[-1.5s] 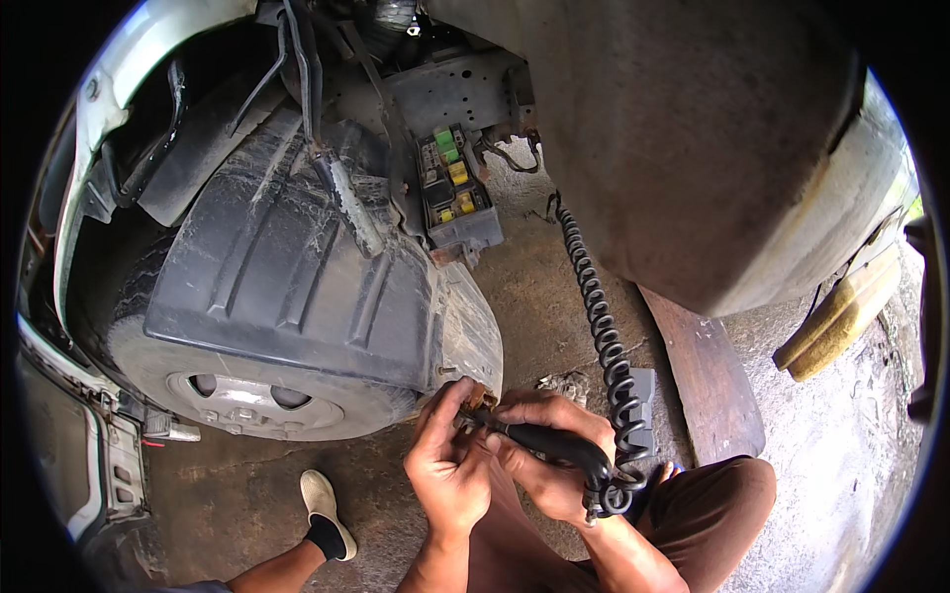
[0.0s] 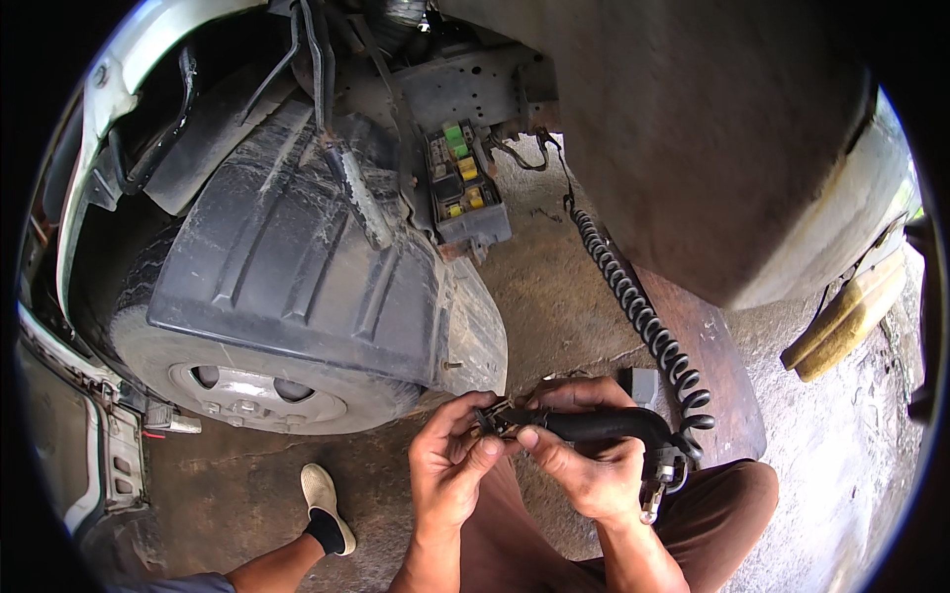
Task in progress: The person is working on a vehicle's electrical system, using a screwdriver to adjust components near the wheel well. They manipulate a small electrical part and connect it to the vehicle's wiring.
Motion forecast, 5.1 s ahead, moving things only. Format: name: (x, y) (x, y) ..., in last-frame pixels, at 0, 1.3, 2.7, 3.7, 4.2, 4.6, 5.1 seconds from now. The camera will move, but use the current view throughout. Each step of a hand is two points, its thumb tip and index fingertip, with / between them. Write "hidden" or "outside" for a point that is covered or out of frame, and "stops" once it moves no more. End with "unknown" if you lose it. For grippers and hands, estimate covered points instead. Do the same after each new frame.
small open relay with copper coil: (497, 418) (496, 425) (481, 434) stops
black screwdriver-style circuit tester with coiled cord: (597, 425) (592, 421) (593, 462) stops
left hand: (497, 439)/(489, 395) (512, 445)/(489, 400) (476, 446)/(485, 396) stops
right hand: (517, 443)/(545, 402) (515, 430)/(537, 405) (507, 462)/(535, 440) (516, 451)/(524, 431) (507, 450)/(530, 435) stops

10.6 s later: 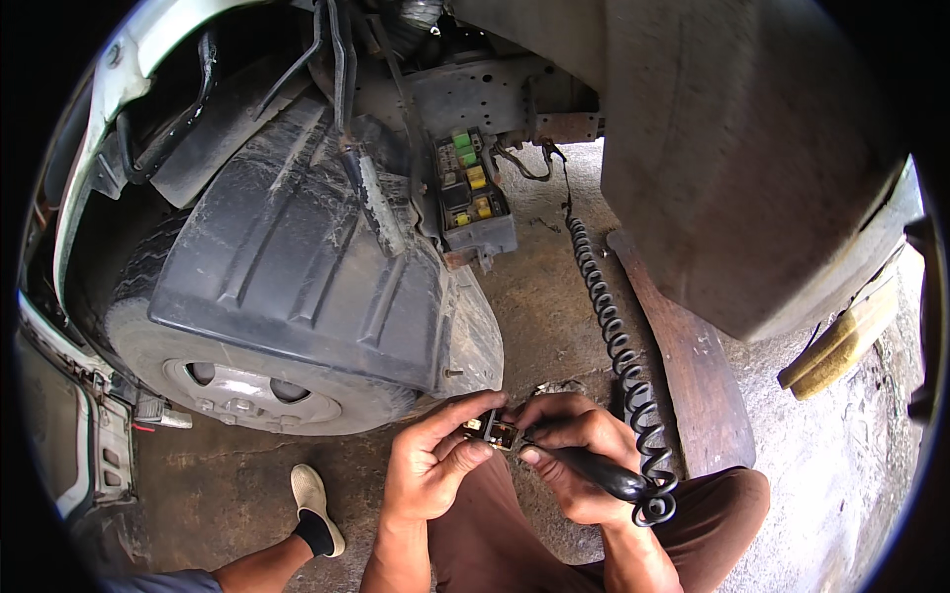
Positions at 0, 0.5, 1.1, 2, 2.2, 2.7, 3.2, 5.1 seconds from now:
small open relay with copper coil: (499, 431) (498, 432) (496, 438) (499, 435) (498, 435) (499, 432) (499, 435) (455, 428)
black screwdriver-style circuit tester with coiled cord: (598, 471) (599, 474) (606, 472) (600, 480) (598, 481) (598, 470) (598, 465) (586, 488)
left hand: (492, 446)/(494, 396) (492, 447)/(493, 396) (488, 453)/(494, 401) (495, 449)/(495, 396) (492, 449)/(495, 396) (489, 444)/(498, 399) (492, 446)/(498, 398) (402, 439)/(444, 413)
right hand: (516, 454)/(543, 440) (516, 454)/(543, 444) (527, 458)/(548, 451) (527, 456)/(540, 449) (524, 454)/(535, 448) (520, 452)/(537, 445) (518, 455)/(541, 444) (498, 474)/(535, 446)

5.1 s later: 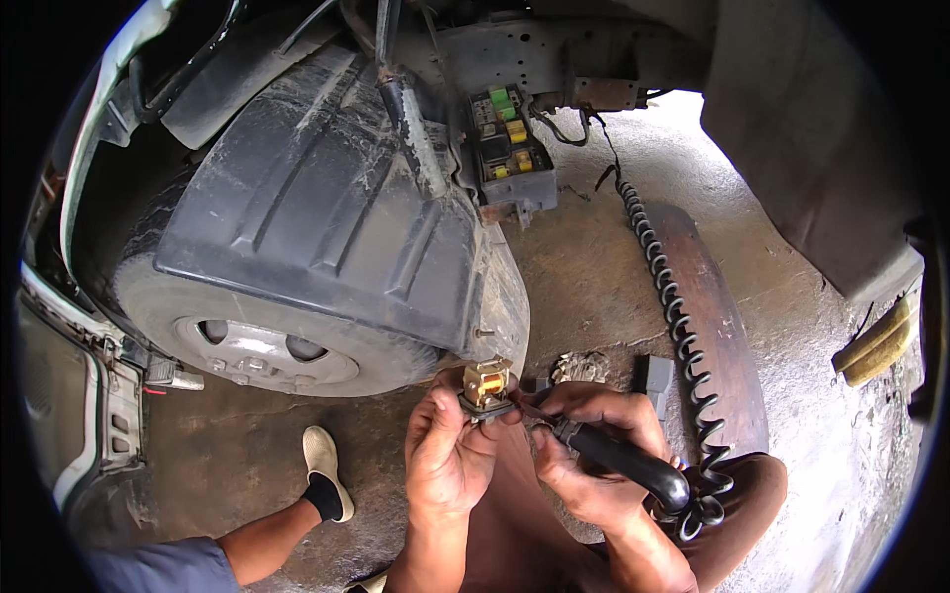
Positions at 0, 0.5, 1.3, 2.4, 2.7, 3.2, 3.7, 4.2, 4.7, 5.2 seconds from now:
black screwdriver-style circuit tester with coiled cord: (623, 460) (603, 449) (599, 453) (604, 449) (602, 454) (597, 459) (601, 455) (601, 453) (602, 449) (603, 457)
right hand: (530, 439)/(574, 410) (518, 425)/(551, 403) (517, 417)/(552, 402) (516, 415)/(555, 401) (514, 418)/(554, 403) (512, 416)/(552, 402) (518, 414)/(551, 397) stops

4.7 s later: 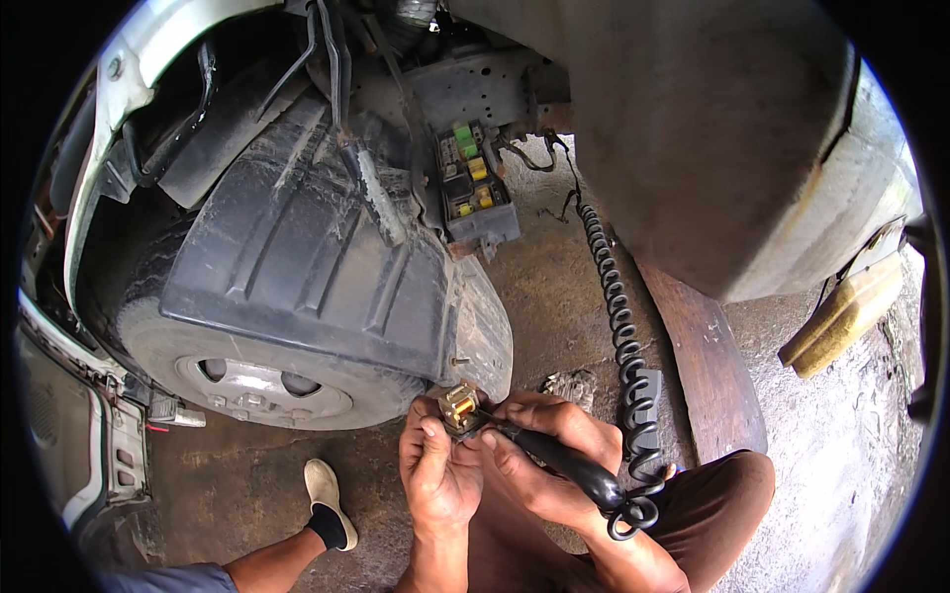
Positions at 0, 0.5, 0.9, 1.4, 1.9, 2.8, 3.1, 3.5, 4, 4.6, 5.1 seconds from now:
black screwdriver-style circuit tester with coiled cord: (568, 464) (570, 472) (569, 469) (568, 471) (566, 460) (575, 454) (560, 476) (574, 459) (574, 458) (580, 470) (625, 403)
right hand: (486, 438)/(520, 419) (492, 438)/(520, 421) (491, 434)/(519, 420) (488, 435)/(516, 421) (487, 433)/(515, 412) (492, 434)/(521, 414) (491, 426)/(519, 412) (492, 430)/(527, 415) (492, 432)/(524, 417) (502, 430)/(540, 419) (551, 398)/(581, 378)

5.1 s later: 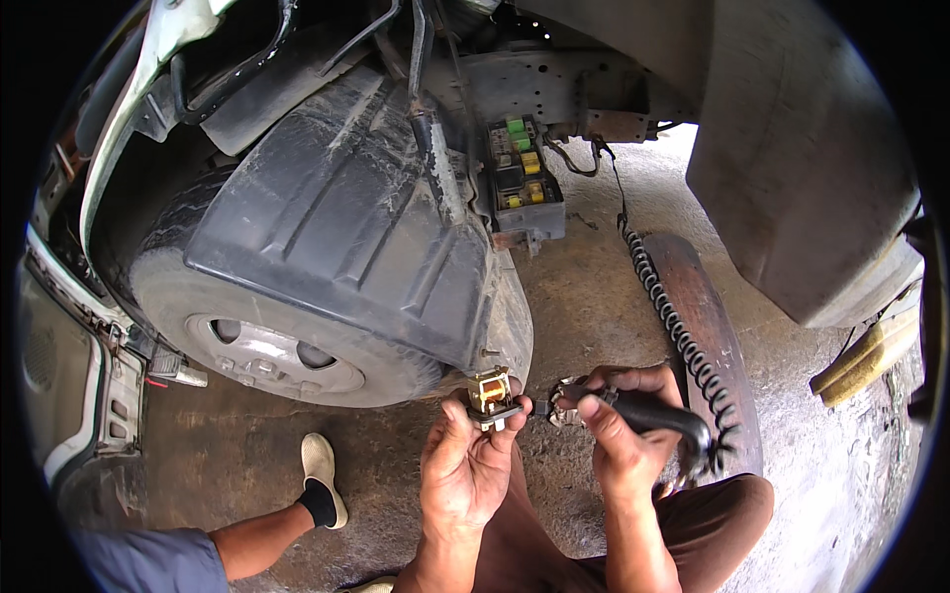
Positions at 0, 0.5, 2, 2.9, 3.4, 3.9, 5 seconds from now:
small open relay with copper coil: (493, 397) (471, 420) (475, 424) (482, 424) (484, 425) (506, 405) (466, 428)
black screwdriver-style circuit tester with coiled cord: (653, 414) (589, 433) (612, 474) (613, 468) (608, 444) (616, 416) (609, 445)
left hand: (438, 407)/(482, 382) (438, 420)/(471, 394) (459, 444)/(446, 398) (471, 448)/(467, 395) (481, 448)/(473, 399) (482, 428)/(489, 379) (455, 453)/(449, 396)
right hand: (584, 400)/(613, 384) (573, 441)/(587, 433) (513, 462)/(556, 438) (510, 456)/(559, 429) (536, 446)/(568, 424) (549, 421)/(585, 387) (505, 463)/(548, 429)

